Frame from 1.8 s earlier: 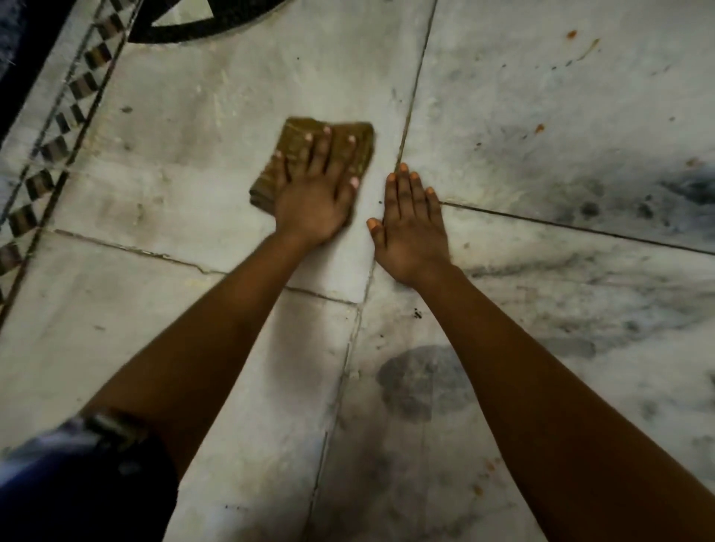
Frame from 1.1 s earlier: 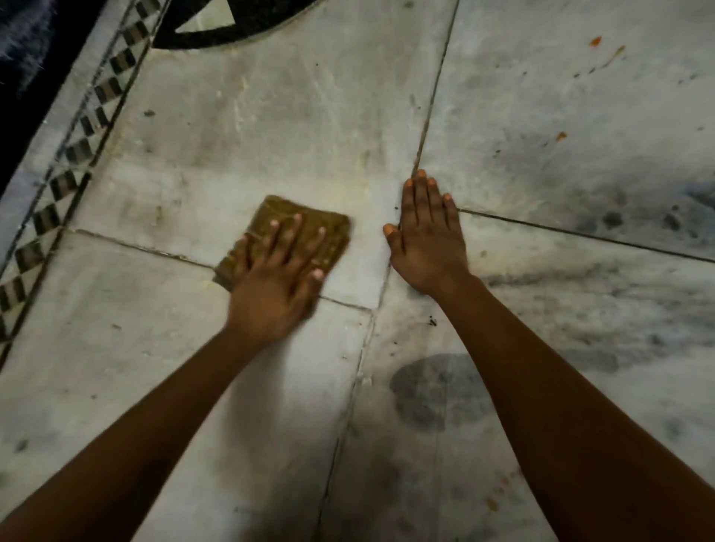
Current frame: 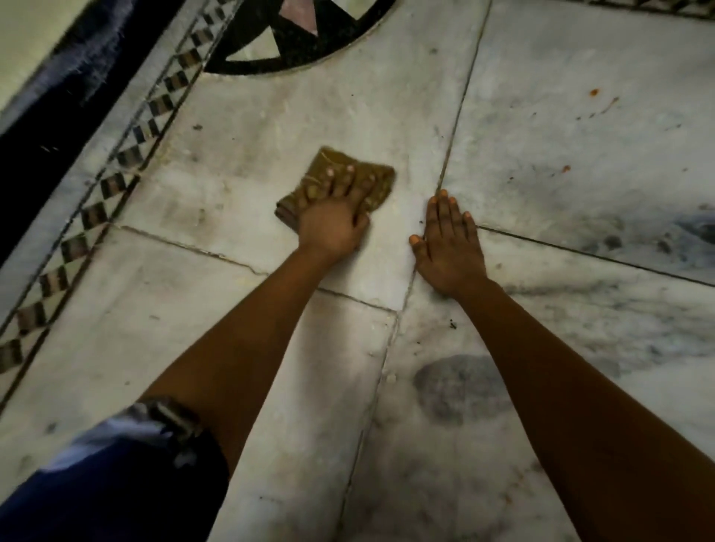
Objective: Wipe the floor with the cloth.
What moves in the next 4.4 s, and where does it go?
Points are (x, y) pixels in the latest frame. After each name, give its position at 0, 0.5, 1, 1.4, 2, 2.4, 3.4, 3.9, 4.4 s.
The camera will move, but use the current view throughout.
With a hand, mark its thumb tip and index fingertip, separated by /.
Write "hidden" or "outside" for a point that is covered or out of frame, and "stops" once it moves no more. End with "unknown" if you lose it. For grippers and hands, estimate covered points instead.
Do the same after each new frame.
olive-brown folded cloth: (335, 188) (345, 292) (671, 310) outside outside outside outside outside outside
left hand: (367, 209)/(365, 173) (346, 257)/(355, 234) (714, 224)/outside outside outside outside unknown
right hand: (413, 233)/(435, 197) (480, 292)/(500, 236) outside outside outside outside outside outside outside

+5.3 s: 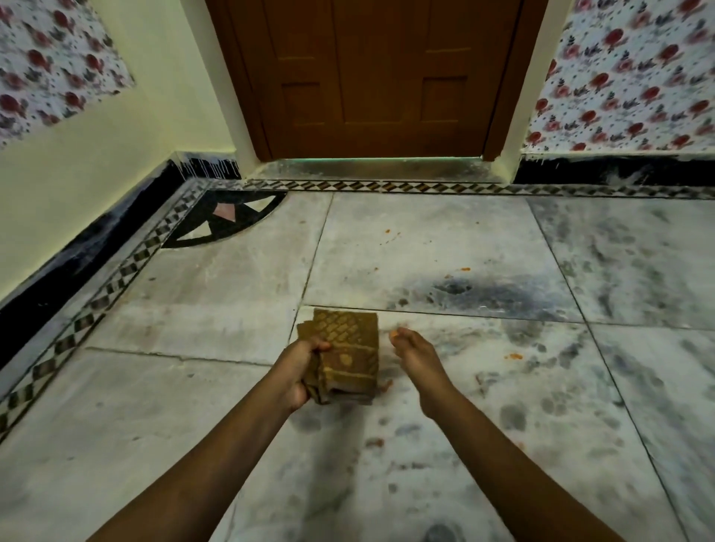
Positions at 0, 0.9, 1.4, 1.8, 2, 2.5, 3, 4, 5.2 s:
olive-brown folded cloth: (341, 356) (339, 240) (350, 230) (344, 228) (366, 240) (379, 235) (385, 234) (379, 241) (343, 263)
left hand: (331, 346)/(342, 344) (355, 238)/(351, 233) (368, 236)/(364, 221) (360, 234)/(355, 220) (380, 248)/(379, 235) (393, 242)/(393, 229) (399, 239)/(400, 226) (391, 253)/(395, 243) (364, 260)/(361, 243)
right hand: (391, 330)/(391, 325) (389, 270)/(405, 255) (389, 279)/(406, 265) (390, 278)/(406, 264) (389, 279)/(406, 265) (389, 278)/(405, 264) (389, 278)/(405, 264) (389, 279)/(405, 266) (391, 277)/(406, 260)

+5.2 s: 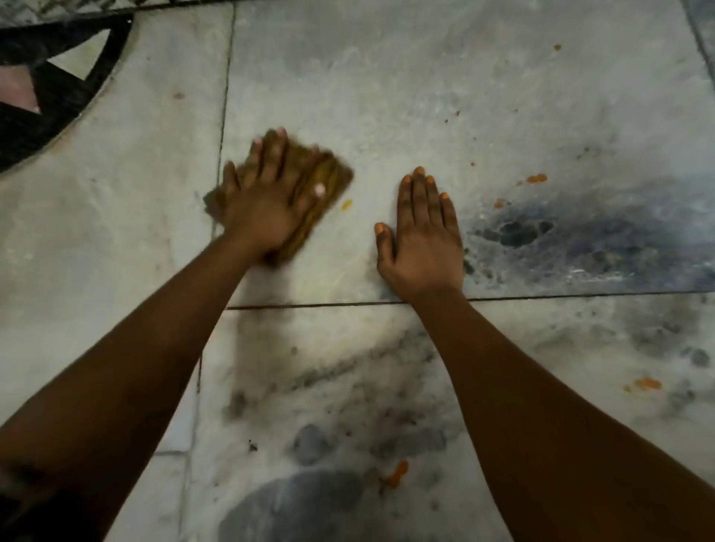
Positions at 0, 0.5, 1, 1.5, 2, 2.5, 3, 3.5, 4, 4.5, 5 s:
olive-brown folded cloth: (279, 196) (306, 170) (264, 178) (262, 170) (231, 201) (250, 226) (330, 239) (438, 184) (443, 195) (448, 186) (469, 169)
left hand: (322, 183)/(310, 140) (348, 154)/(329, 115) (305, 154)/(283, 121) (304, 148)/(280, 115) (267, 177)/(246, 145) (289, 201)/(269, 166) (378, 235)/(366, 185) (479, 198)/(482, 153) (481, 220)/(480, 167) (486, 211)/(484, 162) (511, 185)/(516, 138)
right hand: (383, 223)/(410, 174) (383, 223)/(412, 175) (382, 223)/(410, 175) (384, 223)/(411, 174) (382, 224)/(409, 175) (382, 225)/(410, 175) (557, 227)/(607, 190) (555, 223)/(602, 191) (554, 222)/(602, 191) (552, 224)/(600, 192) (555, 223)/(606, 185)

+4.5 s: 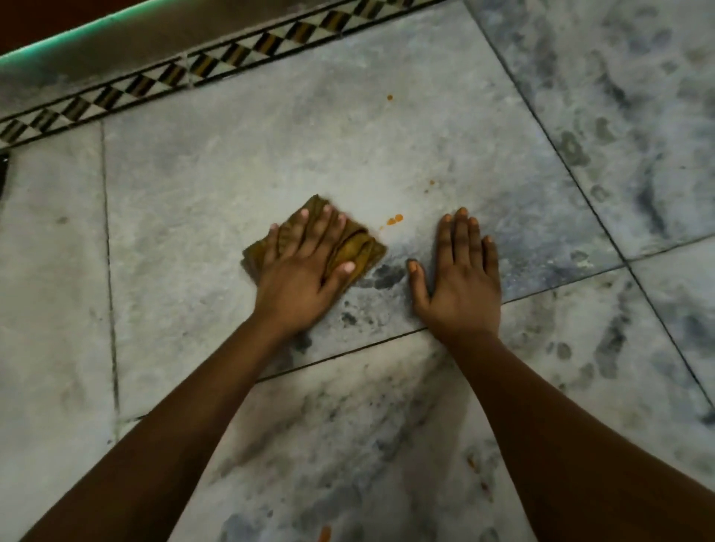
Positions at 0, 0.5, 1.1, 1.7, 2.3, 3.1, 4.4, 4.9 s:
olive-brown folded cloth: (314, 249) (331, 228) (315, 164) (369, 112) (388, 137) (389, 155) (312, 223) (287, 253)
left hand: (351, 265)/(344, 217) (369, 233)/(366, 190) (352, 148)/(339, 120) (409, 107)/(406, 78) (427, 142)/(422, 105) (437, 165)/(431, 125) (355, 223)/(339, 183) (328, 248)/(308, 209)
right hand: (414, 259)/(451, 217) (415, 258)/(452, 211) (442, 223)/(482, 179) (442, 222)/(484, 180) (443, 222)/(483, 176) (441, 223)/(484, 178) (446, 224)/(485, 181) (441, 272)/(470, 222)

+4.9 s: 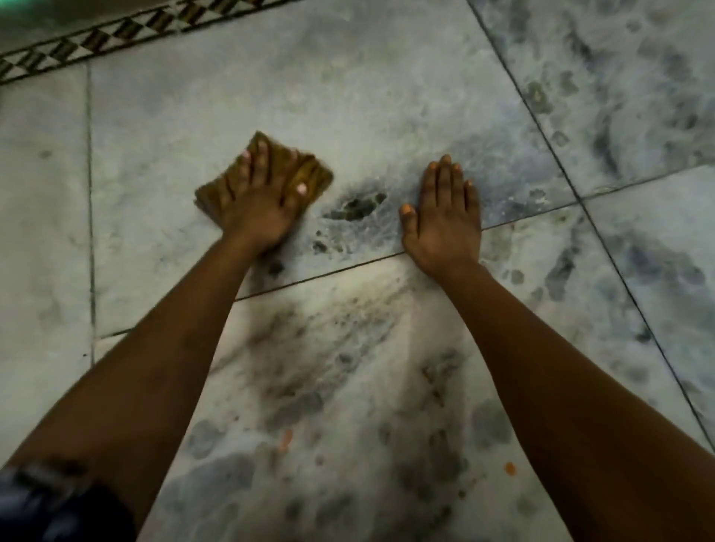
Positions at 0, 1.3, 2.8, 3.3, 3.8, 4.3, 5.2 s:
olive-brown folded cloth: (264, 187) (227, 184) (58, 518) outside (255, 496) (247, 512) (249, 517)
left hand: (303, 182)/(286, 145) (275, 167)/(251, 142) (72, 486)/(76, 412) outside/(220, 506) (290, 525)/(285, 457) outside/(287, 488) outside/(296, 500)
right hand: (408, 205)/(439, 162) (405, 209)/(435, 163) outside/(324, 375) outside/(351, 406) (335, 490)/(364, 411) (334, 492)/(366, 410) (330, 524)/(356, 408)

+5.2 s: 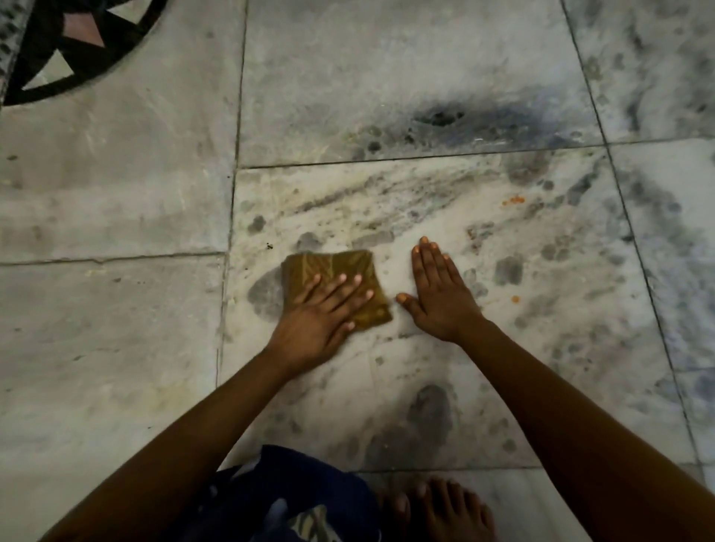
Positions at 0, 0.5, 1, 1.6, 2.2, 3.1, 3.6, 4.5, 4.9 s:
olive-brown folded cloth: (335, 291) (357, 251) (354, 253) (417, 262) (454, 274) (452, 283) (456, 284) (504, 215) (512, 204)
left hand: (354, 321)/(364, 292) (385, 273)/(386, 237) (381, 275)/(382, 238) (442, 286)/(446, 250) (475, 302)/(478, 270) (471, 308)/(474, 280) (477, 317)/(482, 282) (526, 241)/(524, 206) (539, 228)/(529, 198)
right hand: (396, 290)/(416, 247) (397, 286)/(416, 251) (405, 295)/(419, 246) (504, 299)/(528, 258) (546, 279)/(583, 251) stops

